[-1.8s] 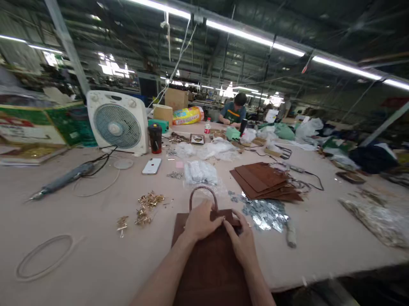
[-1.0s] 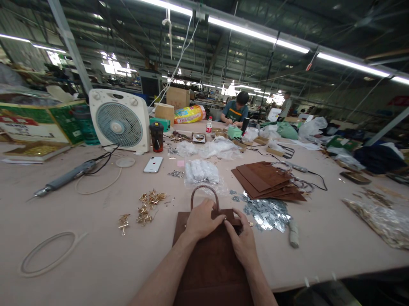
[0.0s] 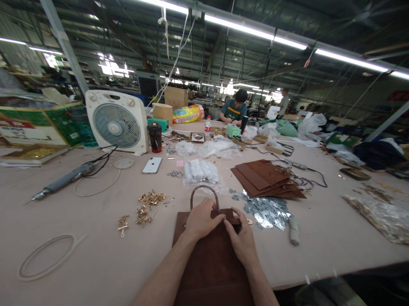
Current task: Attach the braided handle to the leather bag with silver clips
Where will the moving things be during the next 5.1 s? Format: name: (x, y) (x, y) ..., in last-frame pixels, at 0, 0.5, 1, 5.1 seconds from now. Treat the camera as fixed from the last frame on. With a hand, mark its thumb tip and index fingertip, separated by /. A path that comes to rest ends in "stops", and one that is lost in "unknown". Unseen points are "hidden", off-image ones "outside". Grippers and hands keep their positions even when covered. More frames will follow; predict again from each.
leather bag panel with braided handle: (213, 259) (212, 259) (209, 260) (190, 271)
left hand: (223, 215)/(215, 212) (223, 215)/(215, 211) (200, 197)/(200, 195) unknown
right hand: (227, 220)/(232, 208) (227, 220)/(232, 208) (225, 221)/(232, 208) (230, 251)/(231, 220)

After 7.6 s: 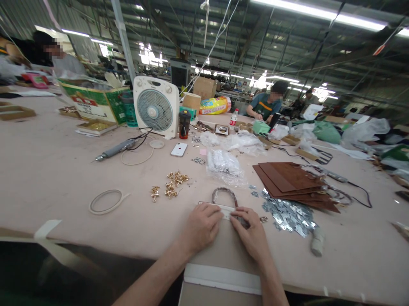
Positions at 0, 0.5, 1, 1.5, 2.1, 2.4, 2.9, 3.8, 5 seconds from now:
left hand: (219, 222)/(225, 217) (225, 223)/(221, 218) (222, 220)/(224, 217) (222, 218)/(223, 218) (216, 214)/(217, 204) (217, 214)/(217, 205) (216, 214)/(217, 205) (217, 218)/(218, 205) (221, 219)/(223, 218)
right hand: (233, 217)/(232, 215) (230, 219)/(232, 207) (247, 216)/(250, 206) (231, 216)/(232, 207) (229, 217)/(230, 208) (225, 214)/(229, 208) (224, 212)/(228, 207) (225, 215)/(229, 208) (228, 214)/(229, 208)

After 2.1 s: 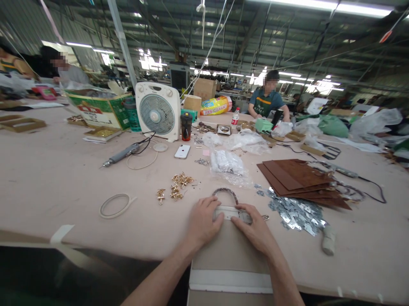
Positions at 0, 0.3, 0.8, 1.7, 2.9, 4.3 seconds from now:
leather bag panel with braided handle: (230, 255) (229, 254) (228, 254) (229, 255) (230, 254) (246, 235)
left hand: (222, 214)/(223, 204) (223, 215)/(223, 206) (222, 214)/(222, 206) (224, 219)/(224, 206) (228, 219)/(230, 218) (231, 220)/(230, 212)
right hand: (235, 217)/(236, 208) (232, 215)/(235, 208) (230, 213)/(234, 207) (231, 216)/(234, 208) (234, 214)/(235, 208) (315, 219)/(312, 216)

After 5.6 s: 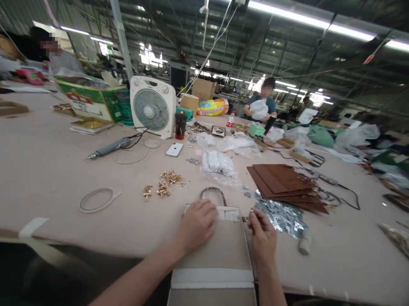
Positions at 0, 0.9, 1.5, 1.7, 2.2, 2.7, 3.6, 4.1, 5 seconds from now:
leather bag panel with braided handle: (214, 255) (214, 250) (214, 249) (213, 249) (216, 250) (214, 242) (215, 250) (213, 254) (207, 254)
small silver metal clip plate: (252, 214) (240, 212) (231, 215) (230, 215) (234, 214) (237, 215) (234, 218) (234, 218) hidden
small silver metal clip plate: hidden hidden hidden hidden hidden hidden (273, 221) (281, 218) (215, 210)
left hand: (215, 222)/(220, 216) (237, 219)/(234, 219) (238, 225)/(232, 215) (239, 223)/(232, 215) (236, 221)/(235, 215) (237, 221)/(236, 214) (230, 229)/(232, 213) (218, 226)/(217, 211) (210, 215)/(214, 213)
right hand: (252, 214)/(250, 210) (242, 212)/(239, 212) (237, 215)/(236, 213) (234, 214)/(233, 213) (235, 213)/(235, 210) (287, 217)/(282, 211) (272, 218)/(273, 218) (280, 217)/(283, 216) (220, 210)/(217, 206)

